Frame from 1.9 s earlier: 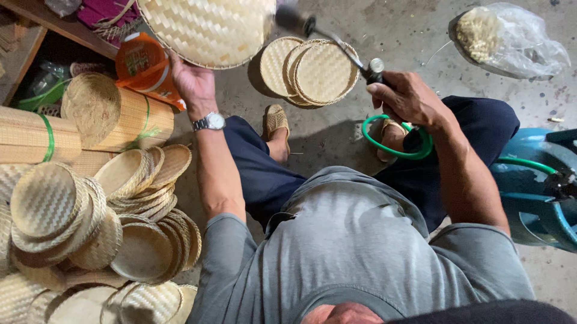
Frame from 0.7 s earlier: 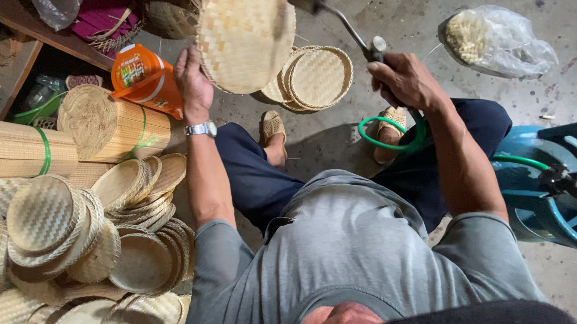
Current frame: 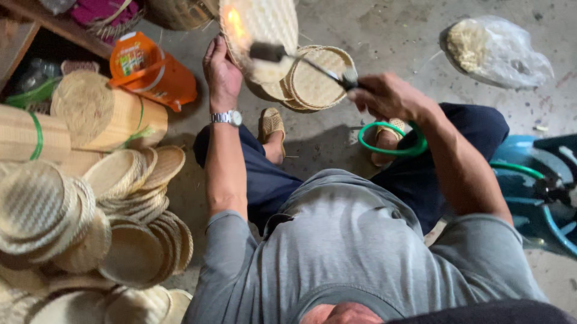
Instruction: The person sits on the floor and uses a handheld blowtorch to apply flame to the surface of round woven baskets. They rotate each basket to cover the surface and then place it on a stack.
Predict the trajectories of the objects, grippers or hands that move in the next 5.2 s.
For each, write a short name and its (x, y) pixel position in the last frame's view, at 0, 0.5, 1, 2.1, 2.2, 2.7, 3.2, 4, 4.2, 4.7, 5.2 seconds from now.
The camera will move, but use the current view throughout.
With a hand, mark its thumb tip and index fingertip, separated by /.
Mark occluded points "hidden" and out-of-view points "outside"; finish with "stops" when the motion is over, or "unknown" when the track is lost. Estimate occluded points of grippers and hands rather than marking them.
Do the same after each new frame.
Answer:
gas blowtorch with green hose: (323, 70) outside outside outside outside outside outside outside outside outside outside
round woven bamboo basket: (260, 34) (155, 64) hidden hidden hidden hidden hidden hidden hidden hidden hidden
round woven bamboo basket: (320, 77) (320, 77) (320, 77) (320, 77) (320, 77) (320, 77) (320, 77) (321, 59) (323, 59) (336, 66) (319, 27)
left hand: (219, 41)/(231, 36) (150, 57)/(157, 61) (5, 217)/(7, 226) outside outside (337, 29)/(330, 49) (342, 40)/(337, 54) (341, 42)/(331, 43) (342, 38)/(334, 48) (382, 52)/(387, 47) (374, 42)/(377, 40)
right hand: (355, 94)/(365, 105) (374, 37)/(380, 51) (363, 23)/(370, 44) outside outside outside outside outside outside outside outside

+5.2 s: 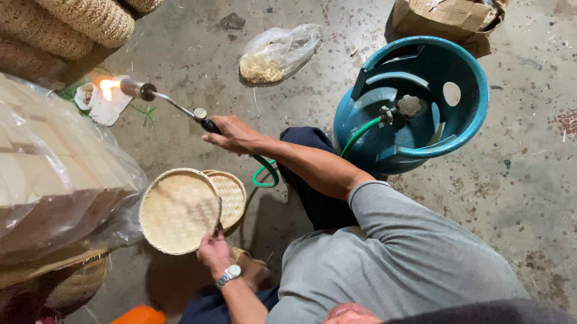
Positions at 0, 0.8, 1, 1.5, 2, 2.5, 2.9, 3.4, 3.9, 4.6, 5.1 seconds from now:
gas blowtorch with green hose: (180, 108) (197, 163) (202, 221) (192, 234) (186, 227) (158, 250) (187, 230) (198, 222) (211, 234) (192, 232) (208, 191)
round woven bamboo basket: (180, 212) (119, 250) (115, 254) (120, 265) (129, 258) (152, 235) (152, 233) (150, 238) (149, 241) (169, 223) (200, 200)
left hand: (205, 229)/(206, 223) (164, 286)/(148, 289) (155, 292)/(137, 295) (149, 318)/outside outside (161, 310)/(145, 308) (162, 307)/(148, 306) (165, 317)/(149, 315) (166, 319)/(152, 318) (199, 292)/(186, 292) (225, 280)/(206, 280)
right hand: (204, 138)/(217, 132) (228, 177)/(234, 180) (239, 222)/(254, 218) (223, 233)/(243, 230) (215, 227)/(235, 227) (190, 247)/(209, 242) (213, 234)/(232, 235) (227, 227)/(246, 229) (239, 239)/(258, 240) (221, 249)/(228, 242) (221, 216)/(224, 202)

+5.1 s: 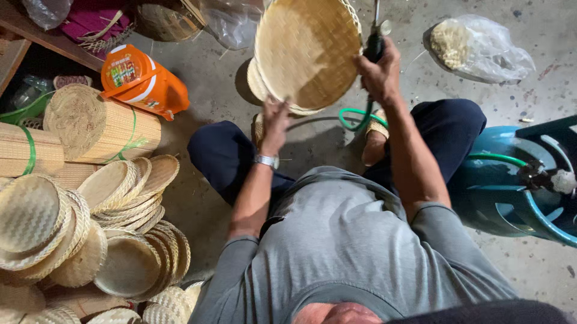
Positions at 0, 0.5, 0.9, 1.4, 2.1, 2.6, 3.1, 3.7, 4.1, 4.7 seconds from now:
gas blowtorch with green hose: (376, 20) (371, 39) (320, 63) (323, 78) (338, 56) (338, 53) (342, 72) (363, 59) (347, 66) (318, 78)
round woven bamboo basket: (307, 52) (318, 95) (281, 50) (222, 39) (231, 45) (245, 56) (249, 61) (243, 68) (239, 64) (263, 74)
left hand: (288, 99)/(270, 88) (272, 79)/(276, 77) (248, 73)/(248, 65) (212, 66)/(211, 62) (214, 77)/(214, 70) (214, 78)/(203, 67) (214, 81)/(208, 71) (208, 51)/(208, 38) (211, 35)/(219, 20) (252, 72)/(251, 60)
right hand: (354, 51)/(367, 45) (365, 74)/(375, 66) (347, 93)/(353, 103) (344, 106)/(353, 112) (355, 87)/(362, 100) (355, 81)/(363, 99) (359, 102)/(366, 112) (378, 93)/(379, 111) (364, 96)/(368, 109) (341, 99)/(348, 114)

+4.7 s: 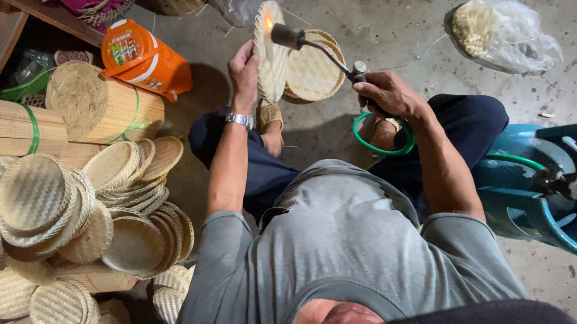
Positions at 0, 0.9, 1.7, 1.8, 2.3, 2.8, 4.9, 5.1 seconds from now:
gas blowtorch with green hose: (334, 59) (348, 31) (331, 61) (333, 69) (356, 57) (372, 49) outside outside
round woven bamboo basket: (270, 52) (263, 37) (237, 20) (229, 19) (227, 15) (237, 24) hidden hidden
left hand: (259, 50)/(258, 36) (214, 45)/(216, 35) (191, 38)/(190, 27) (183, 40)/(181, 30) (175, 34)/(177, 19) (176, 28)/(181, 21) unknown
right hand: (358, 84)/(364, 102) (367, 66)/(371, 86) (355, 95)/(364, 106) (361, 95)/(369, 106) (378, 85)/(385, 97) (392, 79)/(397, 98) (362, 16)/(371, 38) outside/(393, 16)

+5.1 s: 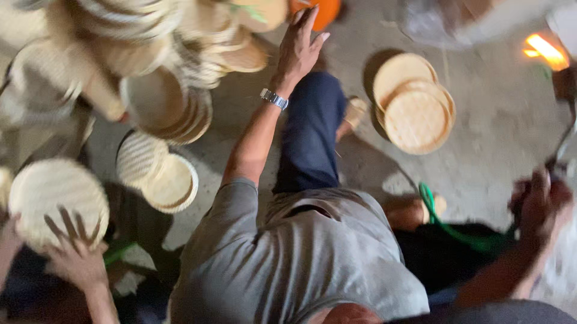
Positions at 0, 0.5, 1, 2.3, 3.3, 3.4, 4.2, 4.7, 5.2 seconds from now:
gas blowtorch with green hose: (566, 140) outside outside (572, 183) outside outside outside (547, 173) outside
round woven bamboo basket: (416, 121) (416, 121) (428, 112) (461, 25) (459, 52) (455, 57) (459, 85) (461, 77) (466, 109)
left hand: (328, 34)/(318, 2) (434, 107)/(431, 95) (449, 117)/(430, 127) (449, 68)/(445, 60) (432, 76)/(432, 70) (431, 75)/(430, 69) (434, 101)/(433, 97) (431, 114)/(432, 105) (435, 159)/(435, 151)
right hand: (540, 171)/(521, 189) outside outside (539, 218)/(527, 231) (552, 245)/(533, 257) (555, 245)/(536, 258) (541, 225)/(527, 233) (509, 218)/(499, 219) (520, 205)/(530, 213)

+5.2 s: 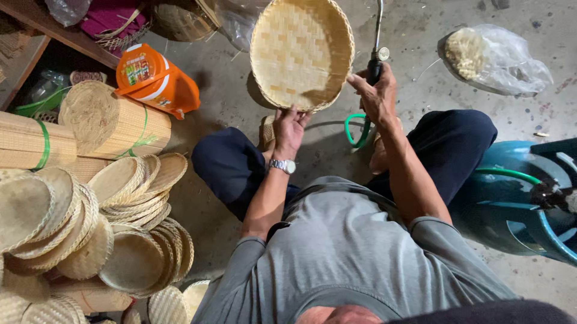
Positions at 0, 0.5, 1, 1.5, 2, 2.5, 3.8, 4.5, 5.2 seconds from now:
gas blowtorch with green hose: (378, 31) (386, 38) (370, 53) (335, 88) (348, 65) (309, 59) (399, 40) (405, 55) (362, 44)
round woven bamboo basket: (301, 54) (341, 101) (311, 84) (255, 57) (254, 52) (290, 53) (294, 95) (300, 76) (309, 36)
left hand: (294, 101)/(292, 96) (282, 86)/(269, 67) (273, 91)/(270, 89) (233, 78)/(229, 75) (231, 80)/(224, 76) (259, 83)/(257, 74) (282, 95)/(279, 82) (288, 59)/(284, 59) (265, 39)/(272, 37)
right hand: (352, 74)/(366, 72) (379, 86)/(392, 76) (375, 89)/(380, 93) (355, 123)/(364, 124) (362, 100)/(372, 108) (337, 87)/(344, 93) (397, 79)/(399, 92) (407, 90)/(410, 100) (379, 80)/(386, 90)

